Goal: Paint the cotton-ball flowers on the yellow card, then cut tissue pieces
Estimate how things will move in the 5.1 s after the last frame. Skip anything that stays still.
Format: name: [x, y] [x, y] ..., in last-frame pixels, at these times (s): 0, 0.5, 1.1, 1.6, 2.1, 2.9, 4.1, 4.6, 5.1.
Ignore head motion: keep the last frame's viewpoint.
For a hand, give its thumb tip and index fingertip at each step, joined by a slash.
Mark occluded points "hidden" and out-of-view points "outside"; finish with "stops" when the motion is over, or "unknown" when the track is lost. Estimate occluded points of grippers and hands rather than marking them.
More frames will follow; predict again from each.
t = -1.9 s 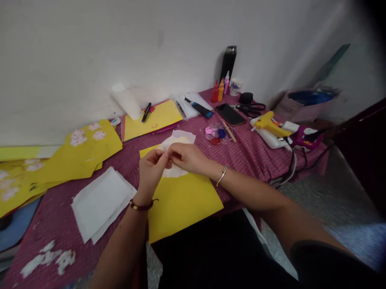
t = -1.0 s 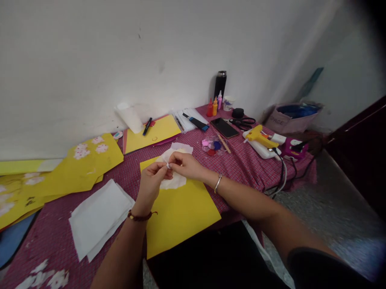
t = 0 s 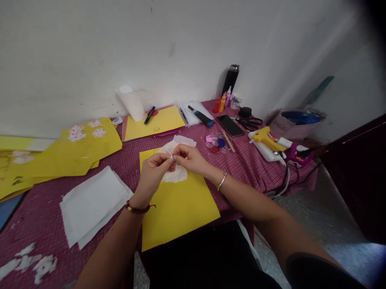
white tissue sheet: [174, 173] [175, 173] [177, 172] [176, 173] [176, 175] [176, 175] [168, 157] [175, 159] [171, 155]
left hand: [174, 160]/[173, 160] [171, 158]/[172, 161] [173, 163]/[173, 162] [171, 160]/[171, 160] [172, 161]/[173, 160] [170, 162]/[163, 170] [153, 152]/[154, 153] [173, 162]/[170, 163] [167, 158]/[165, 164]
right hand: [174, 157]/[175, 158] [174, 158]/[174, 160] [173, 159]/[173, 161] [174, 155]/[175, 157] [176, 164]/[176, 164] [175, 159]/[177, 161] [167, 176]/[170, 177] [172, 157]/[176, 159] [175, 160]/[177, 163]

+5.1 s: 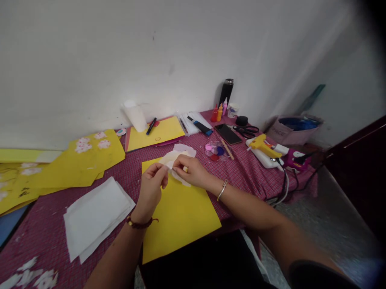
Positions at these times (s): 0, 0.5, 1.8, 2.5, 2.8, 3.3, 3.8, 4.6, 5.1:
white tissue sheet: [171, 164] [171, 164] [174, 171] [171, 162] [172, 163] [168, 163] [174, 161] [173, 159] [166, 163]
thin white tissue layer: hidden hidden hidden [183, 164] [184, 169] [176, 154] [181, 155] [182, 156] [178, 159]
left hand: [168, 167]/[166, 173] [170, 170]/[167, 174] [172, 168]/[170, 174] [164, 171]/[163, 172] [164, 169]/[161, 172] [159, 165]/[155, 168] [178, 170]/[176, 177] [175, 167]/[173, 179] [159, 163]/[159, 164]
right hand: [175, 168]/[177, 171] [174, 170]/[177, 172] [175, 168]/[173, 169] [181, 153]/[184, 156] [181, 150]/[182, 156] [178, 165]/[180, 164] [176, 164]/[177, 161] [175, 165]/[178, 161] [181, 155]/[184, 154]

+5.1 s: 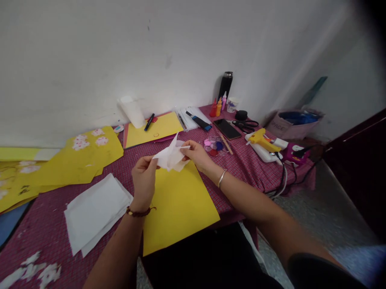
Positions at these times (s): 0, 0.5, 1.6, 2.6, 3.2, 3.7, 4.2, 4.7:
white tissue sheet: [165, 158] [155, 160] [148, 154] [155, 156] [144, 160] [136, 163] [140, 162] [167, 160]
thin white tissue layer: [177, 154] [175, 155] [178, 147] [186, 147] [193, 138] [188, 176] [183, 170] [184, 181]
left hand: [157, 158]/[157, 159] [150, 157]/[146, 155] [139, 152]/[141, 157] [145, 153]/[148, 163] unknown
right hand: [179, 150]/[182, 149] [181, 149]/[182, 148] [190, 138]/[192, 139] [190, 133]/[190, 137] [202, 125]/[200, 130] [180, 163]/[180, 165] [187, 147]/[183, 142] [170, 158]/[173, 163]

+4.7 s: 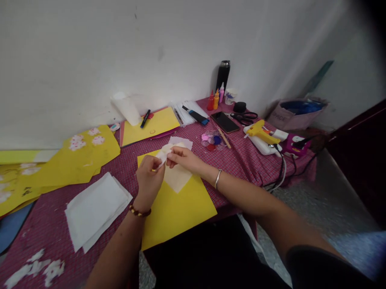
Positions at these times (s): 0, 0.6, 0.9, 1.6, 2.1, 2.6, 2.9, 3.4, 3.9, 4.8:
left hand: [162, 163]/[159, 167] [164, 162]/[163, 161] [169, 166]/[170, 168] [169, 168]/[171, 173] [168, 165]/[170, 170] [167, 165]/[171, 171] [168, 166]/[172, 172] [167, 167]/[171, 172] [169, 168]/[173, 173] [171, 166]/[173, 169]
right hand: [165, 155]/[168, 160] [170, 154]/[173, 159] [168, 158]/[173, 162] [167, 158]/[171, 164] [167, 163]/[170, 163] [167, 164]/[170, 163] [167, 166]/[170, 164] [167, 166]/[171, 165] [168, 165]/[171, 163] [167, 162]/[171, 163]

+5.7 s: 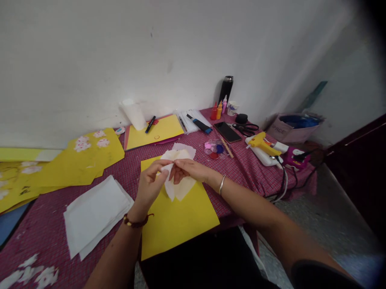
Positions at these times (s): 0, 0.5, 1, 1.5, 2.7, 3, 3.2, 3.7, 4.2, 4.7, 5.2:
white tissue sheet: [169, 178] [170, 169] [169, 171] [168, 171] [165, 176] [164, 176] [159, 176] [169, 179] [169, 183] stops
left hand: [167, 170]/[166, 178] [152, 161]/[148, 155] [158, 157]/[168, 159] [165, 165]/[163, 161] [158, 163]/[156, 163] [155, 164]/[155, 162] [153, 165]/[153, 162] [174, 169]/[174, 171] [175, 169]/[174, 170] [174, 170]/[173, 172] [172, 170]/[174, 173]
right hand: [175, 160]/[170, 174] [175, 170]/[170, 162] [180, 177]/[167, 164] [176, 161]/[175, 158] [177, 161]/[179, 161] [177, 161]/[183, 162] [176, 161]/[182, 163] [174, 166]/[179, 165] [173, 164]/[173, 164] [173, 165]/[171, 161] [172, 168]/[173, 167]

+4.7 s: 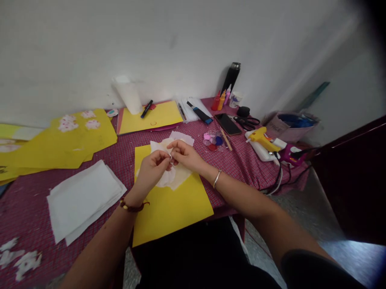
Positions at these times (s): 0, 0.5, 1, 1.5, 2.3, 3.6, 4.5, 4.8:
right hand: [170, 153]/[169, 149] [169, 156]/[170, 155] [169, 156]/[170, 157] [169, 158]/[170, 158] [168, 160]/[172, 158] [169, 161]/[173, 159] [169, 162]/[173, 160] [168, 158]/[172, 161]

